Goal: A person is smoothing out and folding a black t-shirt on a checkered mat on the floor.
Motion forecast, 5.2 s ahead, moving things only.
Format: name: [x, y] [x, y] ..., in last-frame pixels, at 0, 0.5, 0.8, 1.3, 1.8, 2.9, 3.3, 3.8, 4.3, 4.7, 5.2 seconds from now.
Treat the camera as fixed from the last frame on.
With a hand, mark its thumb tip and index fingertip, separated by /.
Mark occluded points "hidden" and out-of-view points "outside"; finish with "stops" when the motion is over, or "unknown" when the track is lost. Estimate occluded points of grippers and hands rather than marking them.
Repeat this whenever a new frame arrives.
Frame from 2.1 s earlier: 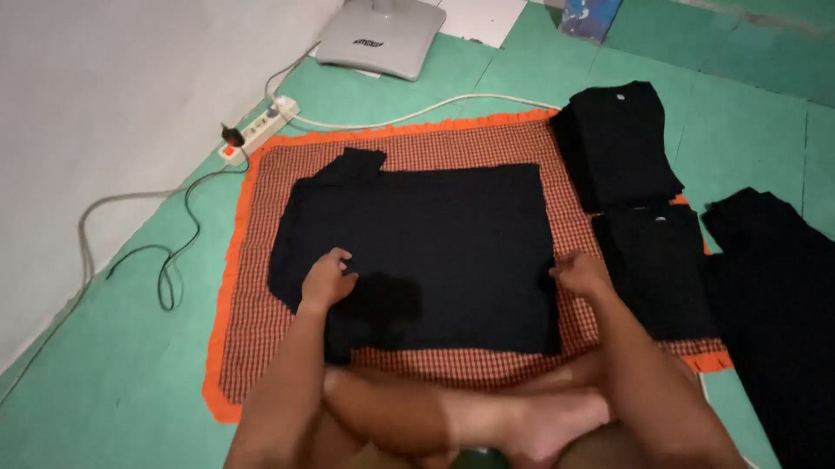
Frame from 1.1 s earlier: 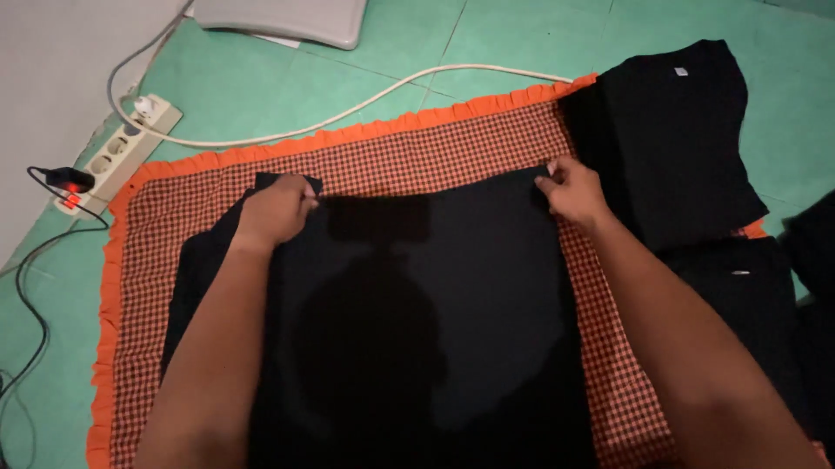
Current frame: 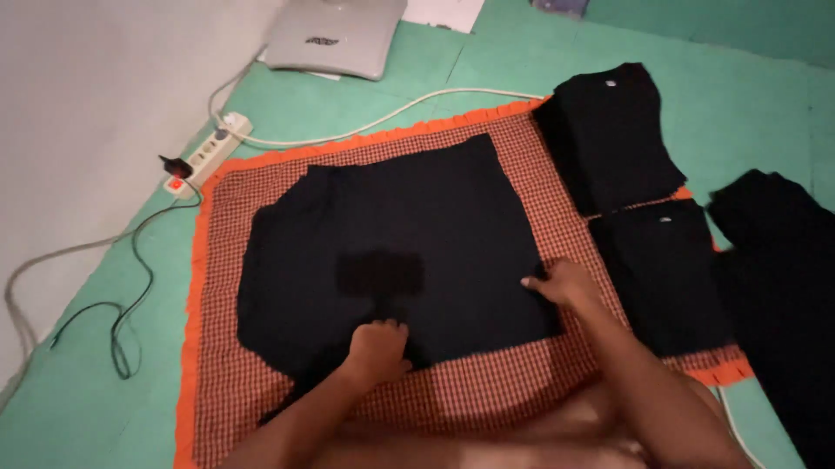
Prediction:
black t-shirt: [391, 261] [392, 260] [386, 266] [383, 265] [397, 258] [402, 283] stops
left hand: [404, 366]/[394, 337] [404, 346]/[391, 342] [468, 212]/[466, 199] [467, 149]/[473, 132] [494, 132]/[498, 125] [228, 276]/[215, 271] [217, 280]/[206, 293] [189, 281]/[184, 292] [237, 211]/[228, 209] [230, 206]/[220, 212] [223, 189]/[224, 198]
right hand: [524, 284]/[551, 287] [532, 310]/[547, 300] [531, 310]/[543, 274] [533, 330]/[525, 313] [556, 325]/[540, 315] [495, 292]/[497, 262] [494, 273]/[512, 235] [497, 275]/[513, 236] [499, 189]/[505, 172] [486, 184]/[494, 164] [485, 181]/[495, 161]

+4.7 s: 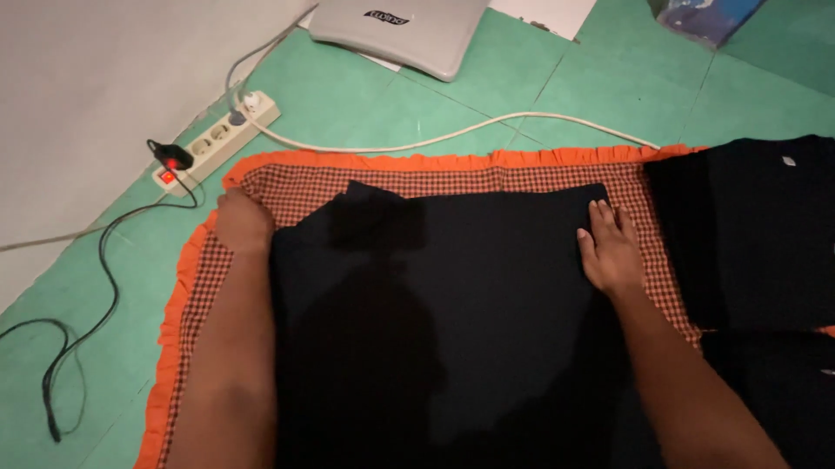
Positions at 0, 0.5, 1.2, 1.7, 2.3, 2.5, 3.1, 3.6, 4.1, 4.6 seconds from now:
left hand: [254, 196]/[241, 201] [252, 187]/[251, 197] [248, 238]/[249, 238] [262, 462]/[232, 421] [266, 428]/[253, 421] [338, 424]/[290, 396] [279, 432]/[259, 431] [279, 443]/[272, 435] [272, 416]/[272, 407] [264, 409]/[260, 423]
right hand: [580, 233]/[592, 207] [579, 229]/[594, 203] [591, 231]/[612, 198] [574, 380]/[592, 332] [585, 424]/[603, 369] [585, 422]/[606, 367] [588, 427]/[609, 371] [594, 424]/[615, 367] [468, 335]/[466, 314] [308, 240]/[299, 212]

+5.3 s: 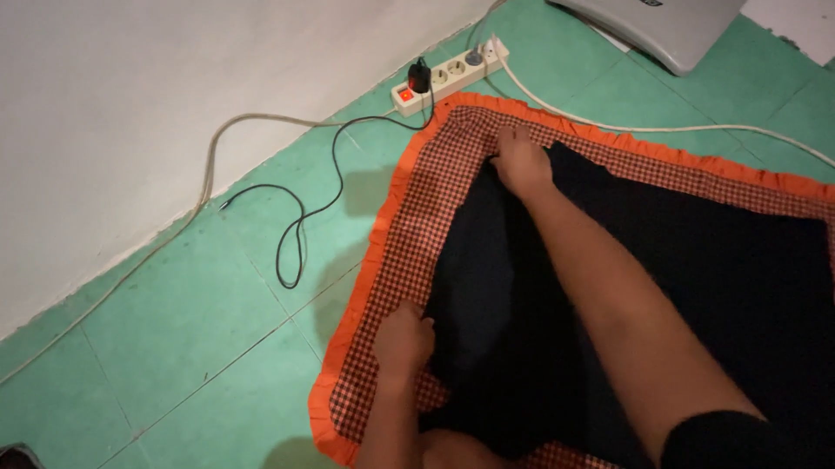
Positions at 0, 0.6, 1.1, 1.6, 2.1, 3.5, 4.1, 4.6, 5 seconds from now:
black t-shirt: [613, 319] [631, 319] [616, 316] [633, 318] [650, 327] [666, 337] stops
left hand: [426, 318]/[418, 324] [427, 316]/[417, 321] [420, 317]/[399, 314] [555, 429]/[544, 405] [524, 424]/[519, 413] [719, 376]/[734, 325] [688, 235]/[681, 194] outside outside
right hand: [499, 161]/[510, 142] [616, 257]/[609, 224] [693, 285]/[711, 249] [746, 438]/[798, 397] [790, 467]/[822, 465] [736, 440]/[790, 395] [747, 443]/outside [742, 444]/outside [759, 449]/[819, 402]

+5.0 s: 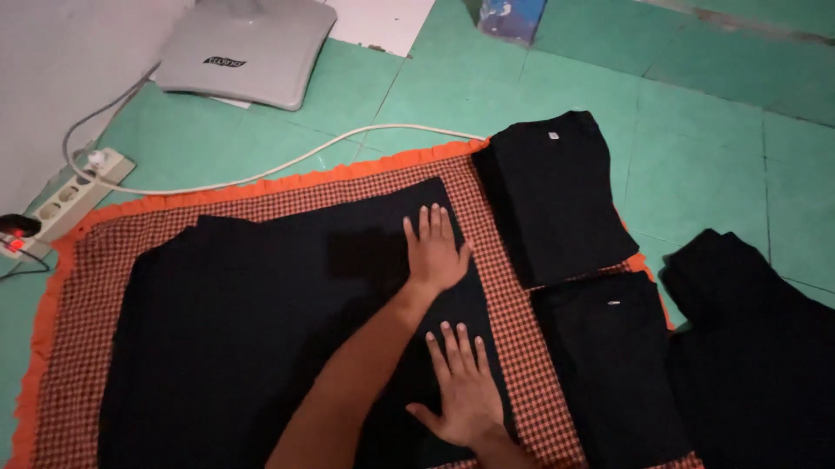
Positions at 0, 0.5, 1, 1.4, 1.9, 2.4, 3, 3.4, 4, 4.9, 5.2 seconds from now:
black t-shirt: [300, 345] [300, 345] [300, 345] [300, 345] [288, 372] [303, 373] [280, 375] [291, 370] [279, 370] [274, 373] [298, 365]
left hand: [469, 243]/[441, 211] [366, 277]/[348, 241] [183, 305]/[152, 283] [175, 312]/[154, 290] [161, 321]/[124, 297] [162, 324]/[126, 301] [162, 323]/[128, 299] [157, 325]/[119, 303] [154, 326]/[122, 301] [164, 327]/[119, 303] [163, 327]/[119, 303]
right hand: [407, 403]/[433, 337] [412, 404]/[435, 337] [421, 408]/[439, 345] [432, 398]/[449, 341] [182, 250]/[176, 233] [205, 256]/[203, 246] [174, 239]/[181, 228] [190, 189]/[180, 180] [165, 170]/[158, 159] [147, 262]/[138, 233] [164, 251]/[162, 215]

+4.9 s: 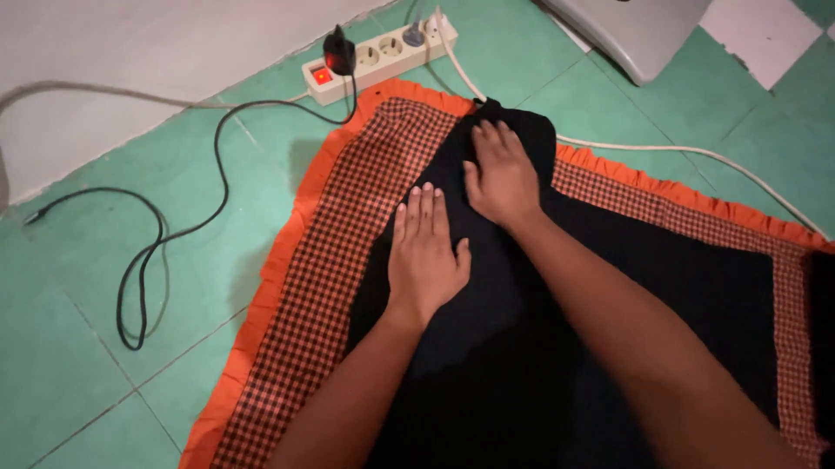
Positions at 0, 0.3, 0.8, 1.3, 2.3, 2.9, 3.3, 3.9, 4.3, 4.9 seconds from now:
left hand: [463, 244]/[437, 193] [462, 244]/[437, 194] [460, 240]/[434, 190] [460, 247]/[429, 192] [464, 239]/[432, 188] [678, 321]/[677, 270] [589, 251]/[577, 196] [550, 243]/[539, 188] [544, 237]/[535, 188] [582, 431]/[582, 370]
right hand: [466, 162]/[477, 127] [479, 158]/[490, 117] [487, 190]/[486, 149] [458, 241]/[464, 189] [737, 271]/[772, 254] [703, 304]/[732, 266] [700, 300]/[727, 264] [676, 313]/[723, 271] [755, 358]/[805, 334] [749, 464]/[784, 439]

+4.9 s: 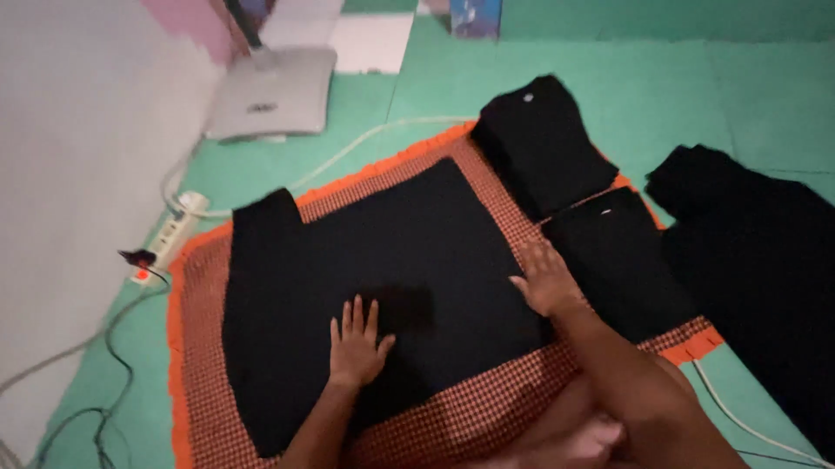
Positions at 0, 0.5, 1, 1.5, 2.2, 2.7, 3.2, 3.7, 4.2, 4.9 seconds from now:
black t-shirt: [372, 300] [366, 290] [361, 295] [361, 293] [358, 300] [354, 313] stops
left hand: [391, 337]/[373, 305] [350, 420]/[346, 408] [359, 413]/[346, 402] [362, 412]/[347, 408] [349, 415]/[346, 422] [347, 387]/[299, 373] [313, 352]/[264, 346] [247, 358]/[204, 362] [269, 312]/[236, 293] [256, 281]/[217, 268]
right hand: [510, 275]/[522, 245] [514, 317]/[538, 291] [526, 323]/[547, 307] [522, 315]/[537, 309] [535, 319]/[545, 308] [470, 351]/[469, 306] [474, 357]/[472, 313] [476, 363]/[476, 316] [478, 367]/[479, 321] [479, 367]/[480, 322]

